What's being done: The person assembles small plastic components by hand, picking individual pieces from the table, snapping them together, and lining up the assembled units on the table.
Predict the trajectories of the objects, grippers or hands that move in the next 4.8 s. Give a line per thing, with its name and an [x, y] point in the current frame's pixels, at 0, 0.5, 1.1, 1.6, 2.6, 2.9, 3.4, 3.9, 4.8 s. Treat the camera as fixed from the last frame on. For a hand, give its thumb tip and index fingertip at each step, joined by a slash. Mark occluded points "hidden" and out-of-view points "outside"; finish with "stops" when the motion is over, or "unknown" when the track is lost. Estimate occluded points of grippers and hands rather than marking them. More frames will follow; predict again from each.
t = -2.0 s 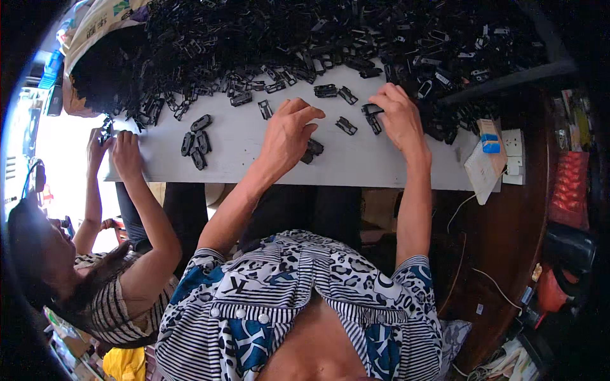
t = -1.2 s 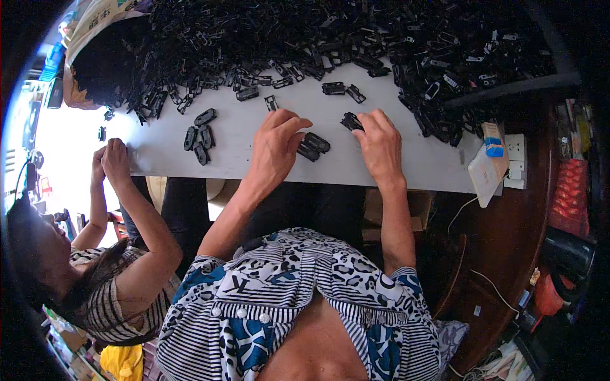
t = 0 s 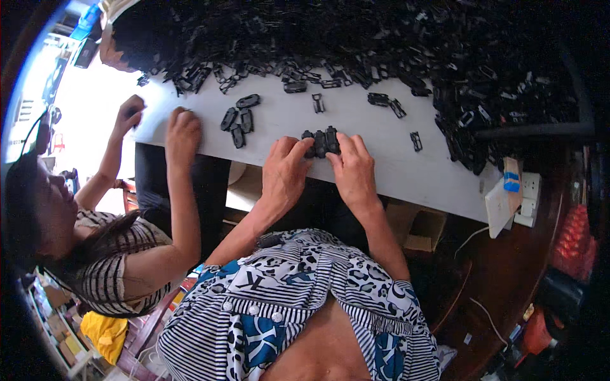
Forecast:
black assembled plastic buckle: [320, 144] [272, 128] [262, 127] stops
black assembled plastic buckle: [308, 144] [261, 126] [251, 126] stops
black plastic buckle frame: [332, 140] [283, 125] [274, 124] stops
black plastic clip insert: [318, 103] [318, 103] [343, 125] [360, 142] [359, 151] [362, 152] [349, 150] hidden hidden
black plastic buckle frame: hidden hidden hidden [438, 118] [385, 145] [380, 140] [373, 145] [349, 150] [356, 154]
black plastic clip insert: [416, 141] [416, 141] [416, 141] [416, 141] [416, 141] [416, 141] [416, 141] [416, 141] [386, 141]
left hand: [304, 163]/[311, 140] [262, 146]/[262, 127] [334, 143]/[342, 130] [362, 154]/[368, 142] [348, 155]/[356, 140] [354, 161]/[362, 144] [343, 161]/[349, 135] [340, 161]/[346, 139] [366, 144]/[381, 124]
right hand: [329, 157]/[338, 135] [288, 145]/[292, 122] [342, 135]/[347, 120] [439, 126]/[444, 119] [400, 154]/[400, 140] [396, 147]/[383, 135] [371, 158]/[376, 140] [356, 163]/[357, 146] [387, 147]/[388, 139]

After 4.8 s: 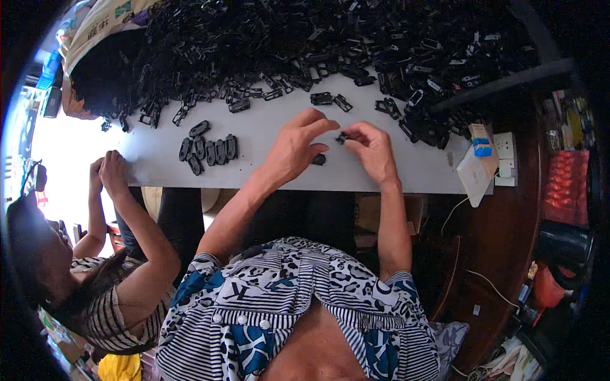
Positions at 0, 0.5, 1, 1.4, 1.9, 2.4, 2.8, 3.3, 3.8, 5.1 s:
black plastic clip insert: [342, 138] [324, 141] [319, 142] [319, 142] hidden hidden hidden hidden hidden hidden
black plastic buckle frame: hidden [385, 105] [334, 119] [327, 135] [319, 142] [310, 149] stops
black plastic clip insert: [342, 103] [342, 103] [342, 103] [342, 103] [342, 103] [342, 103] [338, 121] [330, 128] [330, 128] hidden
black plastic buckle frame: hidden hidden [384, 106] [384, 106] [384, 106] [384, 106] [384, 106] [375, 114] [381, 113] [314, 139]
left hand: [323, 146]/[333, 123] [323, 140]/[326, 130] [330, 124]/[326, 120] [298, 127]/[300, 120] [294, 138]/[299, 131] [312, 109]/[311, 95] [321, 102]/[321, 90] [310, 112]/[312, 99] [299, 125]/[303, 114] [311, 104]/[310, 91]
right hand: [346, 143]/[345, 135] [387, 113]/[395, 100] [332, 140]/[336, 114] [332, 144]/[332, 127] [325, 149]/[325, 134] [348, 116]/[351, 104] [342, 127]/[345, 116] [381, 119]/[373, 107] [375, 117]/[390, 110] [327, 97]/[328, 87]

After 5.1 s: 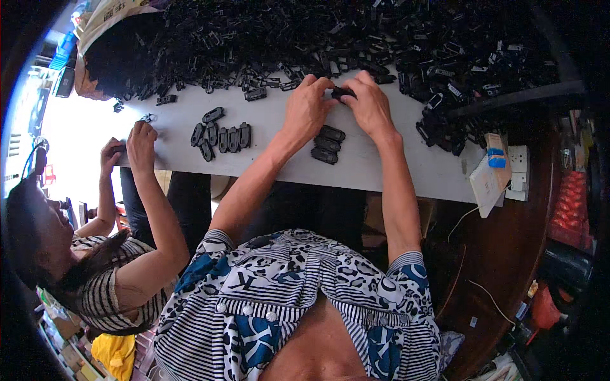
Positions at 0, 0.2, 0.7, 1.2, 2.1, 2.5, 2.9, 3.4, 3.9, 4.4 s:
black plastic clip insert: [341, 93] [344, 97] [349, 95] [346, 95] [337, 119] [335, 120] [343, 106] [344, 107] [337, 106] [337, 108]
black plastic clip insert: hidden hidden hidden hidden [354, 107] [365, 106] [375, 105] stops
black plastic buckle frame: hidden hidden hidden hidden hidden hidden hidden [394, 113] [390, 117] [376, 104]
left hand: [331, 99]/[332, 86] [338, 102]/[337, 87] [349, 101]/[350, 81] [341, 93]/[343, 79] [345, 96]/[355, 89] [324, 114]/[342, 116] [337, 114]/[348, 104] [344, 116]/[349, 105] [329, 113]/[335, 100] [330, 116]/[335, 100]
right hand: [348, 94]/[350, 84] [348, 99]/[352, 93] [353, 99]/[358, 93] [355, 90]/[360, 87] [353, 110]/[345, 97] [386, 106]/[384, 100] [390, 86]/[390, 77] [388, 122]/[399, 114] [391, 127]/[395, 108] [383, 112]/[378, 97]

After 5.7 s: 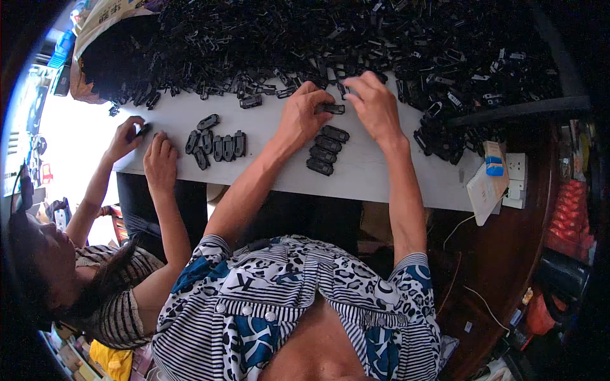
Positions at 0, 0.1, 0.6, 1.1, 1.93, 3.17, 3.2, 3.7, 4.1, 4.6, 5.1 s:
black plastic clip insert: [333, 109] [334, 109] [344, 119] stops
black plastic clip insert: [342, 90] [347, 90] [371, 93] [353, 102] [346, 106] [346, 106] [346, 106] hidden hidden hidden hidden
black plastic buckle frame: hidden hidden hidden hidden [374, 78] [353, 104] [352, 104] stops
black plastic buckle frame: hidden hidden hidden hidden hidden [373, 81] [373, 81] [371, 81] [380, 82] [344, 85] [342, 98]
left hand: [329, 118]/[331, 101] [331, 119]/[333, 102] [335, 118]/[344, 99] [348, 109]/[355, 95] [346, 96]/[352, 87] [323, 91]/[327, 85] [324, 91]/[327, 86] [323, 94]/[327, 87] [328, 97]/[331, 89] [343, 98]/[342, 83] [336, 86]/[345, 92]
right hand: [349, 97]/[349, 85] [346, 98]/[344, 87] [373, 100]/[373, 87] [355, 95]/[349, 97] [374, 77]/[377, 70] [349, 113]/[355, 100] [349, 113]/[355, 100] [377, 87]/[381, 77] [384, 87]/[383, 74] [346, 91]/[346, 72] [352, 97]/[346, 83]

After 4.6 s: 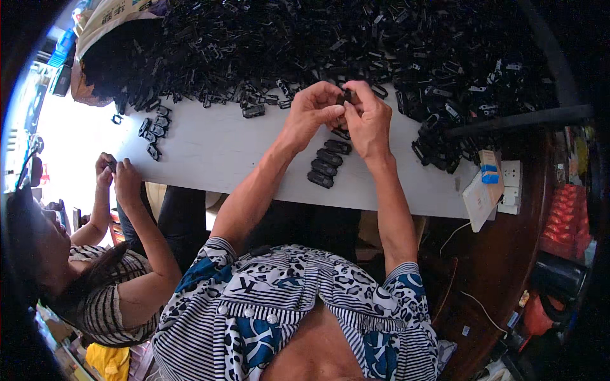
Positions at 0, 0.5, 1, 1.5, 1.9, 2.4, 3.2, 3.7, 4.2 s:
black plastic buckle frame: [348, 118] [348, 118] [348, 118] [348, 118] [348, 118] [348, 118] [348, 118] [350, 118] [347, 138]
black plastic buckle frame: [345, 97] [342, 111] [346, 127] [344, 129] [345, 127] [348, 126] [349, 125] [350, 128] [344, 140]
left hand: [343, 110]/[343, 95] [337, 99]/[345, 104] [328, 100]/[333, 98] [329, 104]/[333, 100] [329, 105]/[333, 102] [330, 109]/[335, 105] [332, 115]/[339, 110] [318, 190]/[325, 182] [313, 198]/[315, 176]
right hand: [346, 103]/[346, 84] [352, 110]/[347, 96] [354, 131]/[357, 125] [352, 130]/[354, 126] [353, 129]/[358, 128] [347, 134]/[357, 128] [349, 132]/[359, 127] [358, 120]/[360, 111] [354, 133]/[360, 128]

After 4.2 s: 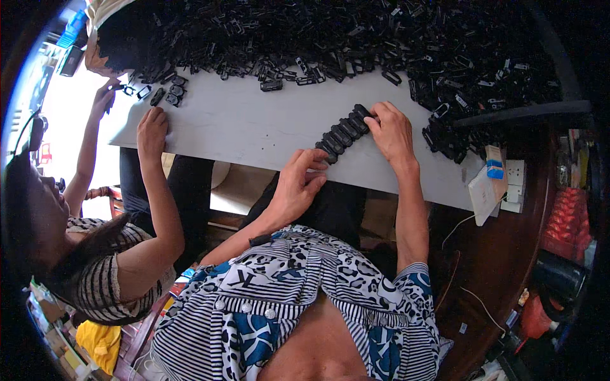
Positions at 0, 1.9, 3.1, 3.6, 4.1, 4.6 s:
left hand: [322, 179]/[326, 156] [162, 140]/[164, 137] [144, 139]/[144, 124] [154, 118]/[165, 96] [186, 147]/[173, 108] [132, 192]/[130, 192]
right hand: [366, 119]/[373, 114] [408, 154]/[407, 150] [412, 233]/[413, 230] [347, 268]/[371, 268] [364, 284]/[373, 293] [349, 353]/[354, 351]

